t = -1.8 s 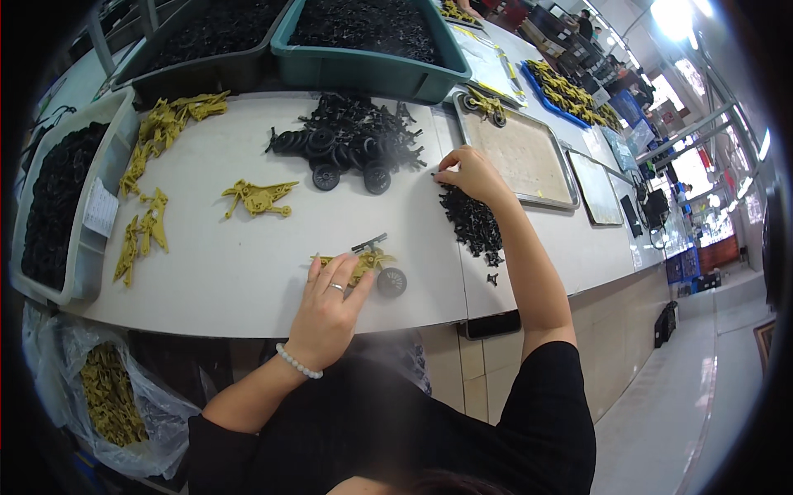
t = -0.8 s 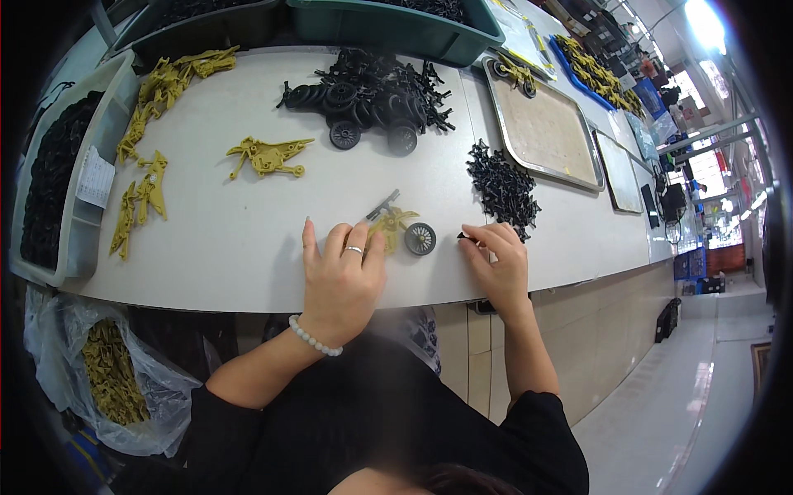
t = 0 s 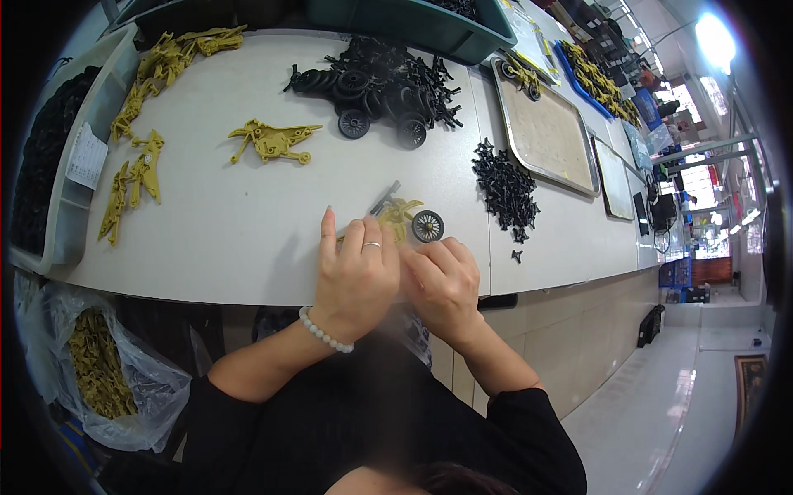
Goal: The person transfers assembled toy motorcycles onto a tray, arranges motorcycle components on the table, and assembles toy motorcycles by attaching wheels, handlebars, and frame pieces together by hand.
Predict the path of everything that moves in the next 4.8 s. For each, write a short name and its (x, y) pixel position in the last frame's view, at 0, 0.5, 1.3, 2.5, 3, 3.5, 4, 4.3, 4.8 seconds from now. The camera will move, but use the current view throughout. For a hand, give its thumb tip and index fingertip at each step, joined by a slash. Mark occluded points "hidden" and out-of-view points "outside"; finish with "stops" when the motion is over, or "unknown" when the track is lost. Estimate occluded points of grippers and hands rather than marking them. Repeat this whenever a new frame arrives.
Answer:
partly assembled yellow toy motorcycle with black wheels: (394, 219) (396, 219) (402, 242) (404, 242) (389, 238) (383, 236) (379, 237) (378, 237) (389, 223)
yellow motorcycle frame half: (273, 141) (273, 141) (258, 140) (413, 209) (404, 217) (384, 228) (378, 229) (378, 230) (388, 217)
small black plastic kickstand piece: hidden hidden hidden (408, 259) (395, 255) (394, 257) (392, 255) stops
left hand: (385, 253)/(381, 228) (386, 251)/(381, 228) (384, 257)/(387, 230) (393, 230)/(375, 184) (363, 267)/(358, 185) (363, 266)/(354, 175) (359, 263)/(360, 184) (358, 266)/(367, 212) (372, 232)/(357, 202)
right hand: (406, 260)/(405, 252) (412, 257)/(410, 242) (284, 156)/(267, 113) (443, 223)/(436, 181) (435, 231)/(421, 199) (422, 238)/(403, 220) (417, 237)/(393, 217) (418, 238)/(394, 212) (407, 203)/(419, 186)

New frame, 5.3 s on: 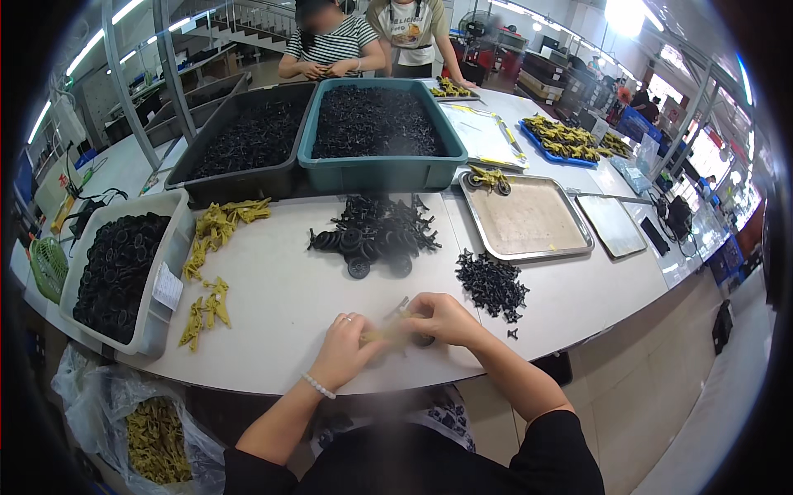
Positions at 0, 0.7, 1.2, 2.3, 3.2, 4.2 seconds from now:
partly assembled yellow toy motorcycle with black wheels: (394, 333) (367, 284) (394, 283) (369, 261) (365, 266) (409, 245)
yellow motorcycle frame half: (392, 330) (366, 278) (394, 278) (365, 257) (363, 261) (411, 240)
left hand: (383, 344)/(368, 333) (359, 295)/(364, 290) (391, 305)/(394, 299) (367, 266)/(373, 261) (365, 265)/(371, 266) (392, 296)/(377, 260)
right hand: (403, 326)/(410, 319) (373, 283)/(371, 272) (395, 288)/(391, 278) (383, 279)/(382, 267) (380, 284)/(381, 275) (445, 227)/(438, 219)

